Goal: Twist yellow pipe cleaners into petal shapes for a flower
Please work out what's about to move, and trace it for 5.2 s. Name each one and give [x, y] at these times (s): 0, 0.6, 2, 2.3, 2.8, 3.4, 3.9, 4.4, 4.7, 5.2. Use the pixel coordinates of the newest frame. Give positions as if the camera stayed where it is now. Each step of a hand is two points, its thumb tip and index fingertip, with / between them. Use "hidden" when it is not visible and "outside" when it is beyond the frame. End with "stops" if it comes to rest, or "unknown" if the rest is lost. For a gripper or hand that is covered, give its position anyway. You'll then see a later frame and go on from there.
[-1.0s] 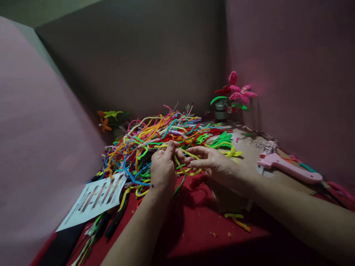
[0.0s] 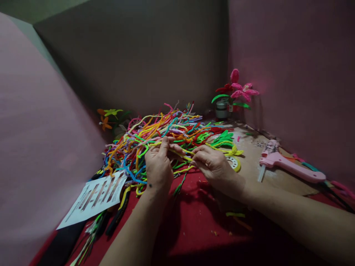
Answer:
yellow pipe cleaner: [183, 155] [193, 147] [186, 152] [186, 153] [186, 152] [187, 153] [189, 147] [188, 146] stops
left hand: [170, 135]/[175, 140] [171, 140]/[171, 138] [185, 144]/[183, 152] [186, 144]/[184, 151] [185, 144]/[182, 152] [184, 143]/[184, 148] [194, 150]/[192, 154] [194, 148]/[192, 154] [194, 148]/[192, 154] [192, 147]/[189, 153]
right hand: [193, 161]/[193, 167] [196, 150]/[199, 149] [189, 163]/[191, 170] [191, 166]/[190, 169] [189, 170]/[196, 176] [191, 172]/[195, 177] [192, 164]/[195, 170] [193, 160]/[196, 171] stops

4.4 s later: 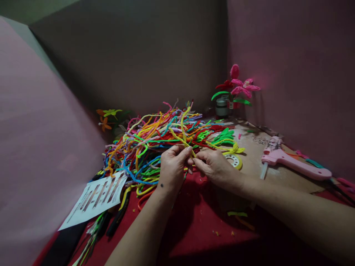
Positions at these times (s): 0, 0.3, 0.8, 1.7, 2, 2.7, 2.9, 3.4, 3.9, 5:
yellow pipe cleaner: [187, 145] [186, 144] [185, 144] [188, 147] [198, 142] [201, 142] [200, 143] [192, 148] [194, 147] [188, 165]
left hand: [193, 147]/[191, 153] [193, 147]/[192, 153] [192, 146]/[188, 152] [197, 151]/[193, 155] [199, 151]/[198, 153] [205, 157]/[202, 162] [205, 158]/[200, 160] [197, 151]/[193, 153] [195, 151]/[195, 148] [189, 163]/[183, 166]
right hand: [193, 159]/[196, 170] [193, 160]/[196, 168] [193, 159]/[197, 168] [193, 160]/[195, 162] [196, 149]/[198, 150] [198, 147]/[202, 148] [197, 148]/[200, 150] [194, 157]/[198, 158] [197, 158]/[200, 157] [196, 166]/[197, 173]

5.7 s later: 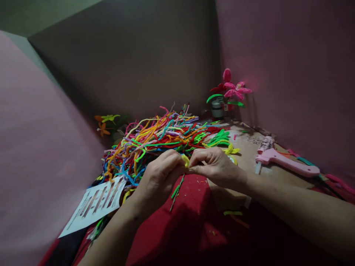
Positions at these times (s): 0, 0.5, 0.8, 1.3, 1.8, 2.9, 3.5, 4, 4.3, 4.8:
yellow pipe cleaner: [186, 161] [186, 158] [187, 158] [187, 159] [185, 165] [185, 162] [186, 162] [187, 163] [187, 166] [190, 176]
left hand: [188, 166]/[186, 172] [187, 159]/[183, 168] [185, 160]/[185, 163] [183, 164]/[182, 168] [183, 163]/[183, 168] [184, 159]/[183, 160] [188, 159]/[189, 162] [186, 157]/[186, 163] [185, 158]/[183, 162] [187, 160]/[184, 166]
right hand: [188, 170]/[190, 173] [188, 165]/[190, 170] [187, 162]/[190, 168] [187, 163]/[186, 168] [186, 167]/[187, 173] [185, 167]/[191, 173] [185, 166]/[190, 174] [186, 168]/[188, 175] stops

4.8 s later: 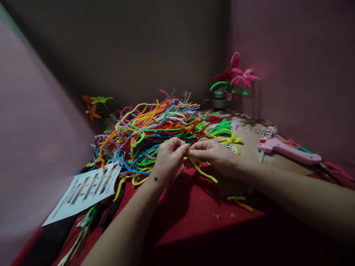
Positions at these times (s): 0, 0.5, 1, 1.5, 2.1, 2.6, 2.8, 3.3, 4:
yellow pipe cleaner: [194, 161] [197, 150] [199, 149] [202, 144] [199, 138] [196, 141] stops
left hand: [191, 145]/[187, 151] [197, 147]/[195, 152] [202, 153]/[202, 159] [202, 164]/[214, 158] [199, 152]/[202, 155] [193, 151]/[194, 153] [193, 151]/[193, 154] [196, 152]/[199, 150] [196, 152]/[193, 148]
right hand: [189, 155]/[189, 163] [193, 144]/[196, 146] [195, 143]/[202, 145] [197, 142]/[203, 142] [197, 138]/[203, 143] [195, 141]/[201, 148] [195, 143]/[201, 149] [194, 145]/[202, 150] [193, 148]/[195, 152]

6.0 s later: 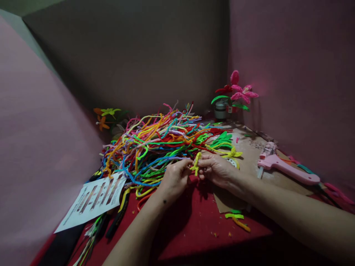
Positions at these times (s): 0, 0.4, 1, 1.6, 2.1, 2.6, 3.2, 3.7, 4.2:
yellow pipe cleaner: [196, 163] [196, 163] [197, 164] [197, 163] [193, 158] [190, 155] [191, 157] [192, 156] [195, 158]
left hand: [189, 173]/[197, 169] [195, 169]/[197, 169] [195, 163]/[192, 171] [198, 164]/[198, 168] [193, 162]/[192, 166] [194, 164]/[190, 165] [196, 167]/[192, 165] [197, 166]/[193, 162] [196, 164]/[196, 163]
right hand: [194, 165]/[197, 164] [194, 166]/[197, 167] [196, 153]/[199, 162] [196, 154]/[197, 163] [194, 159]/[195, 164] [194, 162]/[195, 163] [193, 164]/[194, 168] [193, 162]/[198, 169] [195, 156]/[197, 159]

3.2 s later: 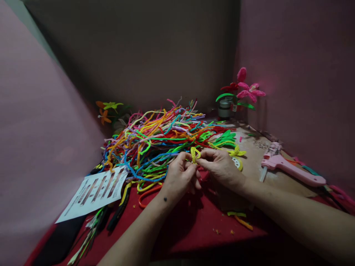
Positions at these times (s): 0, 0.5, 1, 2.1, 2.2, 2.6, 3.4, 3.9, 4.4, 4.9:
yellow pipe cleaner: [195, 154] [196, 153] [199, 154] [199, 158] [197, 159] [198, 161] [190, 153] stops
left hand: [200, 164]/[196, 161] [201, 162]/[197, 159] [200, 161]/[199, 160] [202, 163]/[199, 165] [202, 164]/[199, 169] [201, 167]/[195, 173] [195, 159]/[194, 159] [192, 156]/[191, 156] [193, 160]/[191, 162] [192, 157]/[189, 161]
right hand: [197, 161]/[197, 164] [197, 158]/[201, 166] [200, 152]/[201, 156] [197, 155]/[200, 160] [197, 155]/[199, 161] [198, 153]/[201, 160] [197, 164]/[197, 172] [197, 163]/[194, 169] [196, 167]/[186, 171] [191, 171]/[195, 176]

